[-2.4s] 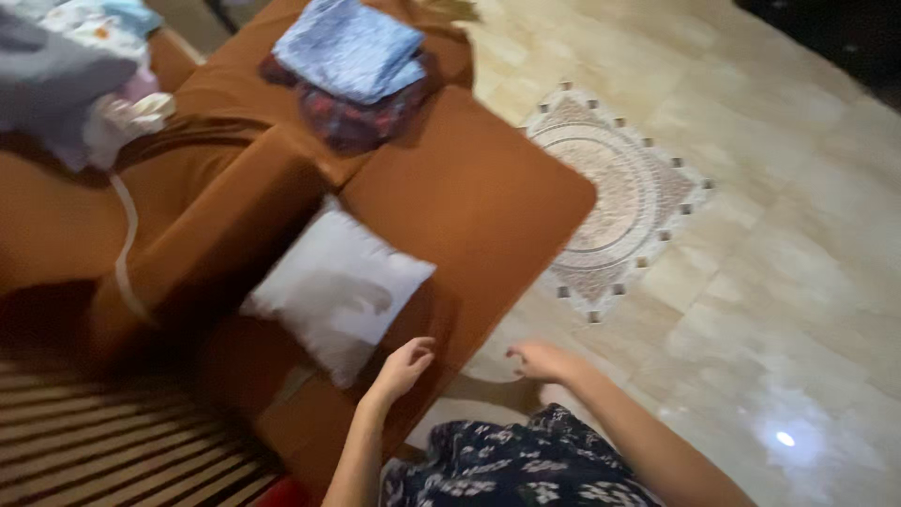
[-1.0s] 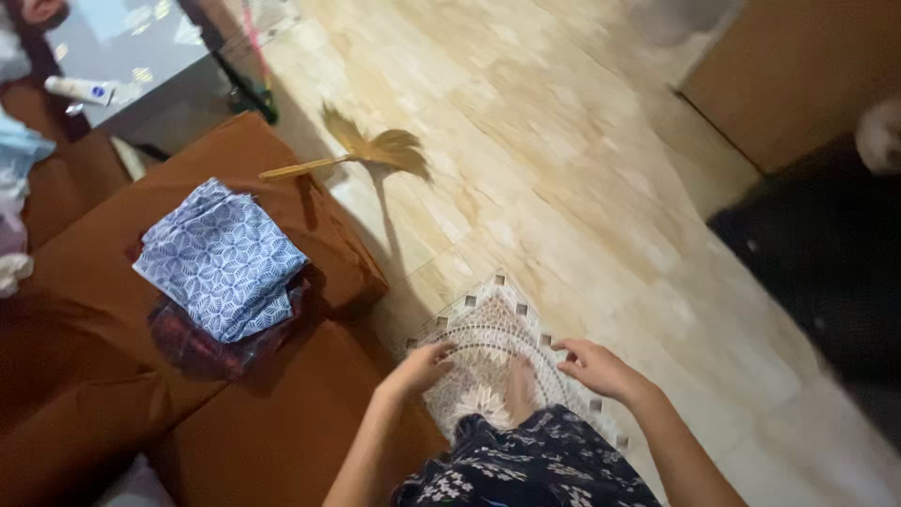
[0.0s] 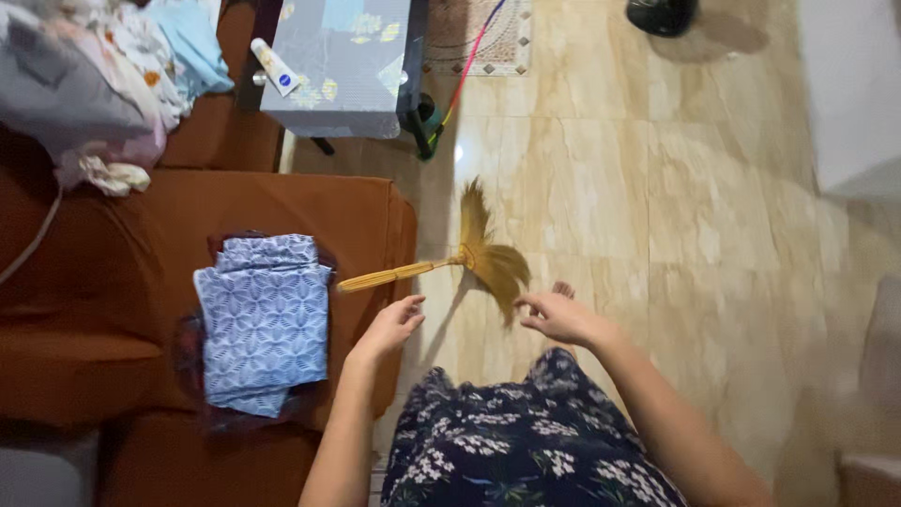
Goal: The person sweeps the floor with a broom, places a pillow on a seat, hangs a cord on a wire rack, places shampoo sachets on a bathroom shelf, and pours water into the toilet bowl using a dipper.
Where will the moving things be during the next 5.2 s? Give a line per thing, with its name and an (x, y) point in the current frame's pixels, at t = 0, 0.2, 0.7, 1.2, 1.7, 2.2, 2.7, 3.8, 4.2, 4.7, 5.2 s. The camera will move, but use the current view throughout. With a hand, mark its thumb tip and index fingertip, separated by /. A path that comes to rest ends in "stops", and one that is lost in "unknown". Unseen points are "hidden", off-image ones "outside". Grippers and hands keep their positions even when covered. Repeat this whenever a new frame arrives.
left hand: (422, 318)/(423, 298) (441, 281)/(437, 266) (455, 206)/(448, 198) (394, 137)/(389, 135) (419, 153)/(414, 157) (421, 137)/(421, 148) (446, 173)/(448, 184) (467, 204)/(469, 216) (436, 173)/(432, 179) (455, 67)/(451, 73) (457, 22)/(456, 25)
right hand: (523, 322)/(517, 305) (553, 238)/(543, 228) (519, 118)/(509, 118) (427, 83)/(424, 87) (404, 79)/(407, 89) (406, 87)/(409, 96) (405, 84)/(412, 99) (408, 88)/(415, 99) (415, 93)/(421, 105) (511, 24)/(513, 31) (554, 18)/(553, 25)

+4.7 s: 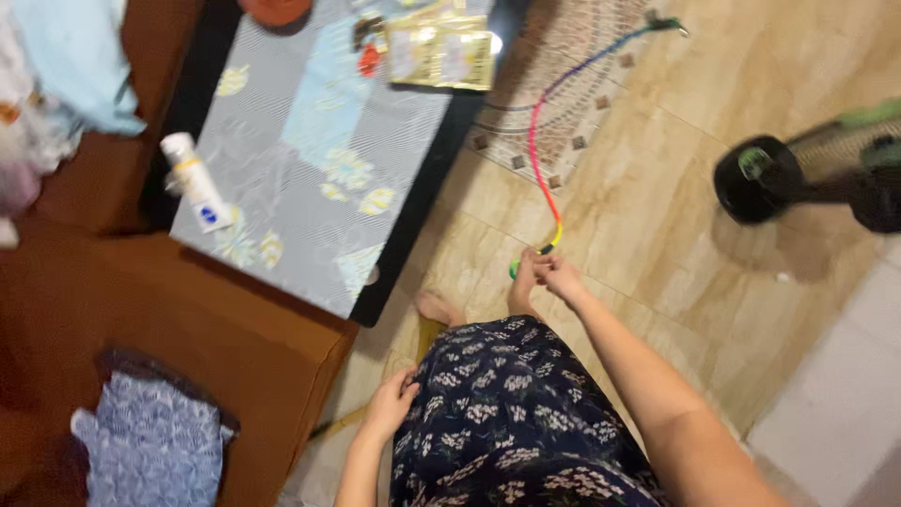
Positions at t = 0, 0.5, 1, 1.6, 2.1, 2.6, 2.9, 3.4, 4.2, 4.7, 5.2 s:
rainbow-colored leash cord: (534, 141) (534, 141) (534, 141) (534, 141) (534, 141) (544, 153) (548, 160) (643, 176) outside outside outside
left hand: (414, 386)/(411, 370) (444, 315)/(446, 298) (449, 313)/(452, 297) (442, 295)/(445, 281) (495, 302)/(496, 295) (513, 288)/(510, 280) (514, 285)/(511, 281) (586, 220)/(580, 226) outside outside outside
right hand: (531, 267)/(532, 263) (580, 302)/(578, 295) (600, 282)/(597, 276) (575, 264)/(574, 257) (545, 273)/(548, 269) (516, 252)/(516, 255) (516, 259)/(522, 257) (583, 278)/(562, 279) outside outside outside

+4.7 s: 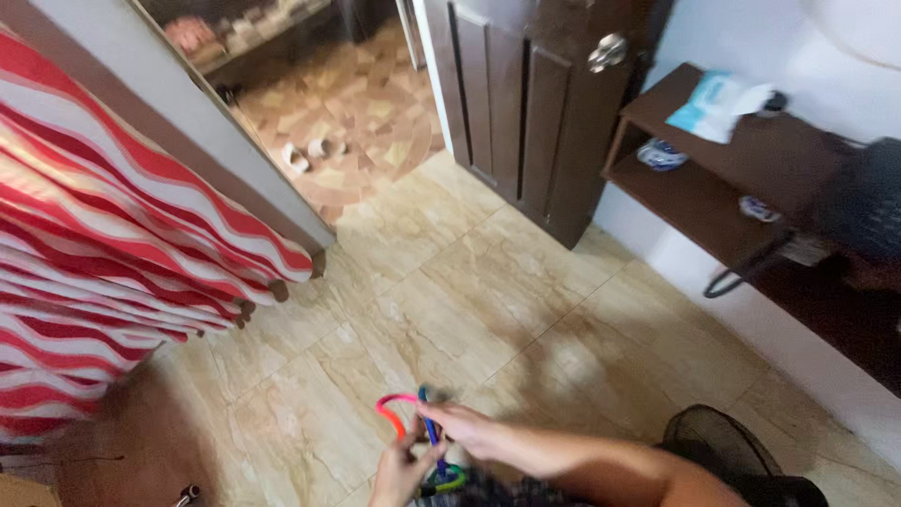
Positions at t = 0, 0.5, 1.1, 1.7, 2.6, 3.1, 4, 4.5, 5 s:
rainbow-colored leash cord: (405, 400) (346, 206) (317, 71) outside outside outside outside outside outside
left hand: (439, 450)/(428, 432) (354, 239)/(354, 249) (329, 96)/(328, 107) (301, 3)/outside outside outside outside outside outside
right hand: (422, 400)/(415, 420) (397, 190)/(395, 193) (402, 51)/(389, 58) outside outside outside outside outside outside

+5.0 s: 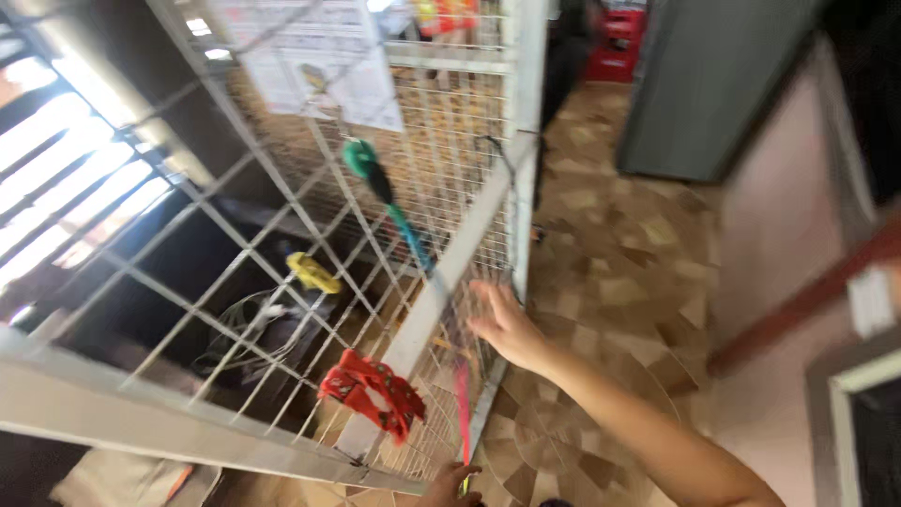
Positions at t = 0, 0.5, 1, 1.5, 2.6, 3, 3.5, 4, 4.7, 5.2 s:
rainbow-colored leash cord: (459, 352) (472, 299) (472, 299) hidden hidden hidden hidden hidden hidden hidden
left hand: (485, 494)/(483, 462) outside outside outside unknown
right hand: (472, 320)/(474, 290) outside outside outside unknown

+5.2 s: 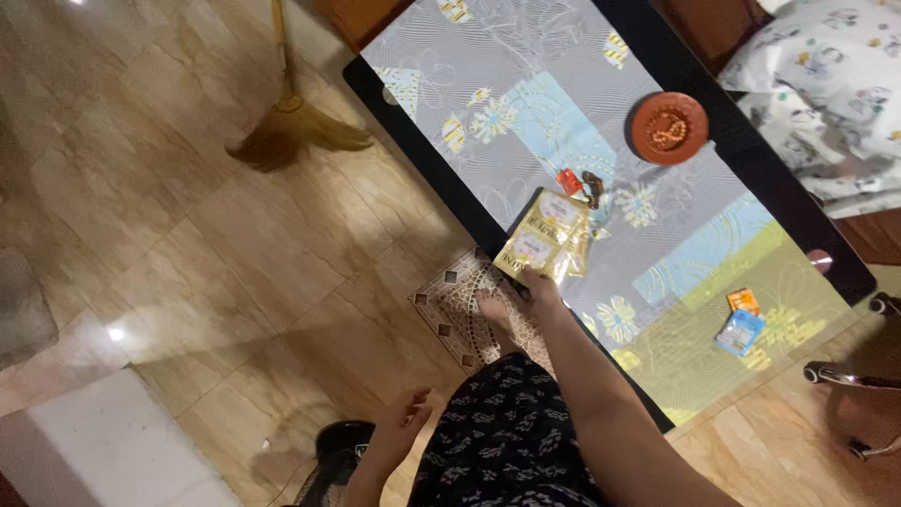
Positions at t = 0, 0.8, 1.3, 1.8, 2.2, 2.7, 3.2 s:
strip of gold shampoo sachets: (546, 237) (92, 315) outside outside outside outside outside
left hand: (429, 405)/(428, 390) (112, 339)/(154, 312) outside outside outside outside outside
right hand: (524, 267)/(523, 271) (119, 310)/(115, 310) outside outside outside outside outside

